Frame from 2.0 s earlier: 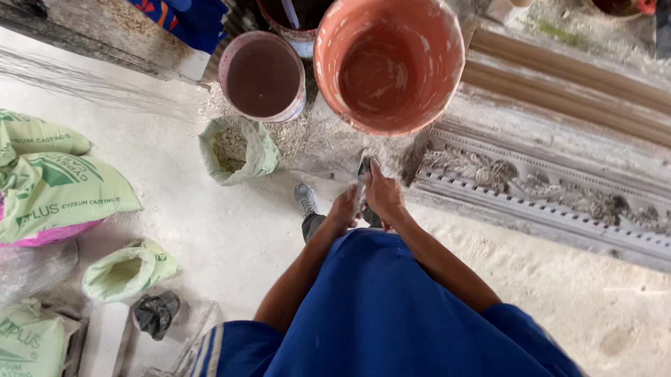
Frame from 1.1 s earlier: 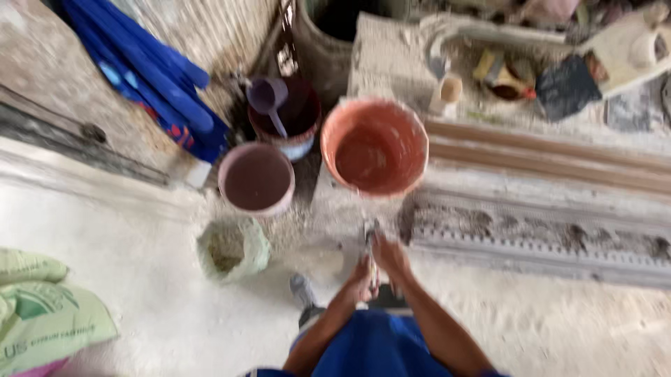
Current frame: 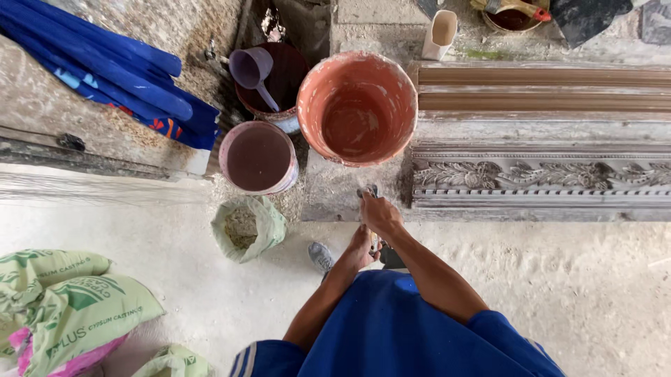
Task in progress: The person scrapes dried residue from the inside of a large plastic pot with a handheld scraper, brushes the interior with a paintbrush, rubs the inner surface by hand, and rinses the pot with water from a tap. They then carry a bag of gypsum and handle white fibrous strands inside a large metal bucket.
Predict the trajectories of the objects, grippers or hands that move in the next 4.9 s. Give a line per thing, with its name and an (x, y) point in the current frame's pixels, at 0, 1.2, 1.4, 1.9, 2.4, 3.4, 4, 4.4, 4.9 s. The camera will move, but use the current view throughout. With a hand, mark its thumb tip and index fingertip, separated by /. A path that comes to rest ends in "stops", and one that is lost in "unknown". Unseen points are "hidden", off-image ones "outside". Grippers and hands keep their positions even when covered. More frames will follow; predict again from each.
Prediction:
putty knife with yellow-black handle: (371, 230) (364, 212) (345, 211) (325, 200) (330, 201) (331, 204) (342, 219) (346, 219) (330, 211)
putty knife with red-tipped handle: (365, 196) (385, 195) (377, 206) (351, 207) (357, 210) (350, 207) (355, 215) (372, 194) (339, 209)
left hand: (369, 212)/(381, 223) (365, 212)/(367, 226) (349, 216)/(343, 214) (324, 203)/(320, 193) (324, 199)/(321, 188) (326, 207)/(318, 197) (342, 233)/(330, 228) (347, 234)/(331, 230) (336, 225)/(322, 220)
right hand: (363, 211)/(367, 204) (376, 185)/(381, 177) (371, 209)/(371, 186) (353, 218)/(344, 203) (352, 216)/(344, 201) (347, 213)/(348, 203) (347, 214)/(359, 210) (362, 201)/(372, 206) (339, 200)/(350, 196)

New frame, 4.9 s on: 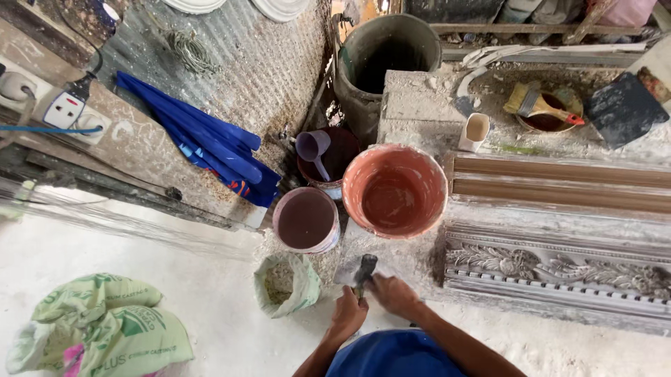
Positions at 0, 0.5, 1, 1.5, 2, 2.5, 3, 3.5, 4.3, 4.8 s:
putty knife with yellow-black handle: (362, 283) (362, 283) (361, 282) (358, 283) (354, 284) (359, 286) (358, 285) (353, 289) (352, 287) (394, 286)
putty knife with red-tipped handle: (370, 282) (369, 274) (365, 269) (368, 263) (359, 268) (364, 267) (365, 265) (366, 268) (360, 266) (428, 292)
left hand: (366, 298)/(352, 291) (364, 299)/(354, 300) (366, 281)/(365, 295) (356, 278)/(365, 291) (352, 278)/(360, 291) (354, 279)/(363, 292) (350, 280)/(359, 291) (350, 282)/(359, 291) (347, 284)/(357, 294) (393, 299)/(388, 319)
right hand: (371, 273)/(382, 270) (363, 281)/(379, 279) (364, 266)/(374, 268) (367, 266)/(375, 266) (357, 268)/(371, 271) (362, 270)/(377, 273) (361, 270)/(374, 273) (361, 270)/(375, 271) (355, 271)/(370, 272) (426, 287)/(425, 285)

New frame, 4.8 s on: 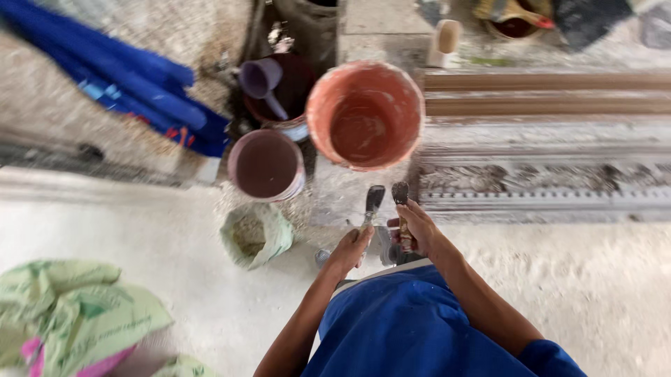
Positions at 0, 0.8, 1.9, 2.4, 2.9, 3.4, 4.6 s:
large orange plastic pot: (365, 116) (365, 116) (357, 107) (349, 150) (337, 157) (342, 154) (362, 161)
putty knife with yellow-black handle: (369, 215) (501, 121) (472, 101) (353, 157) (333, 167) (341, 147) (372, 173)
putty knife with red-tipped handle: (403, 215) (637, 46) (613, 27) (613, 27) (613, 27) (613, 27) hidden
left hand: (369, 227)/(365, 246) (504, 141)/(495, 151) (335, 175)/(325, 183) (330, 190)/(312, 178) (324, 193)/(302, 186) (333, 193)/(314, 185) (352, 198)/(338, 175)
right hand: (399, 211)/(397, 209) (601, 63)/(610, 57) (474, 109)/(467, 89) (361, 165)/(357, 163) (354, 164)/(354, 166) (361, 149)/(363, 150) (379, 185)/(370, 170)

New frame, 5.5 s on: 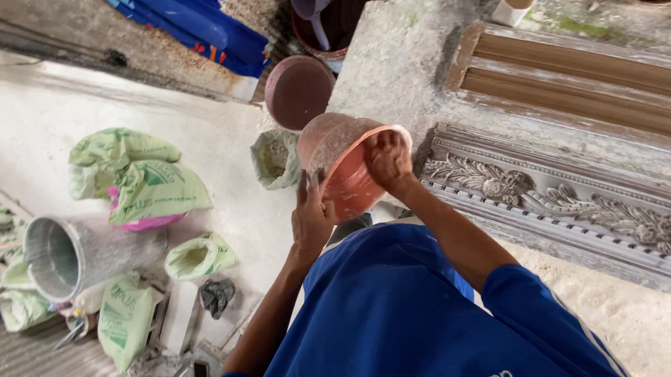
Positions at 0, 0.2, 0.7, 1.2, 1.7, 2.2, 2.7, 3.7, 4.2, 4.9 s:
large orange plastic pot: (351, 165) (354, 162) (355, 154) (358, 157) (355, 155) (350, 160) (345, 163) (328, 156) (328, 153) (334, 145)
putty knife with yellow-black handle: hidden hidden (374, 167) (392, 172) (362, 206) (392, 169) (367, 198) (374, 156) (359, 182) (359, 124)
left hand: (326, 197)/(313, 166) (338, 207)/(321, 172) (339, 197)/(319, 157) (340, 193)/(320, 159) (340, 198)/(319, 161) (337, 197)/(312, 166) (337, 202)/(306, 173) (325, 201)/(293, 189) (326, 199)/(294, 185) (331, 198)/(299, 179)
right hand: (369, 155)/(367, 138) (358, 171)/(354, 149) (370, 172)/(366, 157) (392, 192)/(389, 172) (371, 214)/(369, 197) (395, 191)/(395, 182) (380, 208)/(373, 194) (383, 180)/(379, 162) (373, 182)/(372, 167) (368, 145)/(363, 132)

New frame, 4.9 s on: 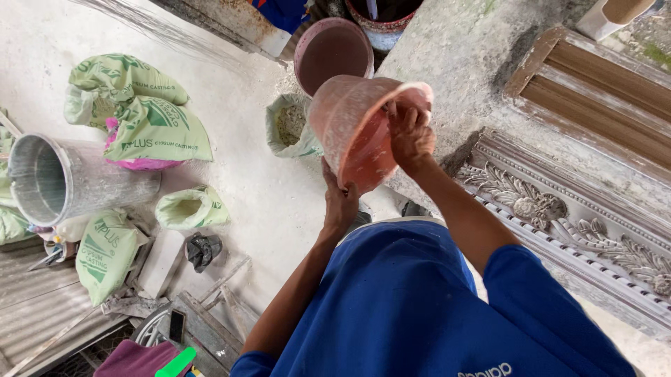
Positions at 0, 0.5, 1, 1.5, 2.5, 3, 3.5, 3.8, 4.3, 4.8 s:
large orange plastic pot: (367, 130) (379, 124) (374, 129) (373, 130) (375, 130) (387, 129) (376, 135) (381, 127) (376, 136) (369, 137)
putty knife with yellow-black handle: (393, 111) (382, 137) (357, 178) (395, 145) (394, 136) hidden hidden hidden (375, 158) (395, 127)
left hand: (351, 185)/(322, 158) (350, 166)/(324, 142) (348, 169)/(320, 149) (349, 168)/(319, 146) (338, 165)/(316, 144) (349, 164)/(317, 138) (344, 171)/(315, 147) (348, 172)/(322, 148) (345, 178)/(319, 150) (345, 175)/(315, 153)
right hand: (397, 135)/(395, 121) (377, 162)/(378, 147) (365, 194)/(357, 184) (397, 178)/(396, 162) (400, 157)/(402, 135) (397, 145)/(400, 133) (390, 144)/(394, 140) (354, 169)/(341, 161) (376, 181)/(378, 176) (392, 148)/(398, 126)

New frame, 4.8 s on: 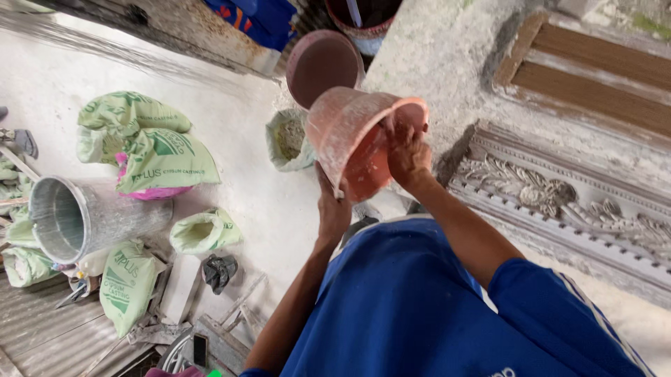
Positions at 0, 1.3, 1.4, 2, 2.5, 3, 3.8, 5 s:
large orange plastic pot: (364, 140) (369, 133) stops
putty knife with yellow-black handle: (390, 128) (416, 130) (396, 158) (417, 138) (402, 155) (374, 183) (365, 177) (397, 177)
left hand: (344, 181)/(312, 163) (358, 179)/(325, 140) (362, 174)/(330, 134) (364, 173)/(331, 129) (360, 172)/(332, 125) (362, 174)/(332, 127) (355, 175)/(327, 132) (363, 173)/(324, 153)
right hand: (389, 149)/(394, 126) (417, 156)/(420, 132) (399, 178)/(395, 157) (419, 165)/(424, 152) (408, 171)/(412, 162) (391, 193)/(381, 179) (371, 189)/(360, 178) (409, 191)/(406, 170)

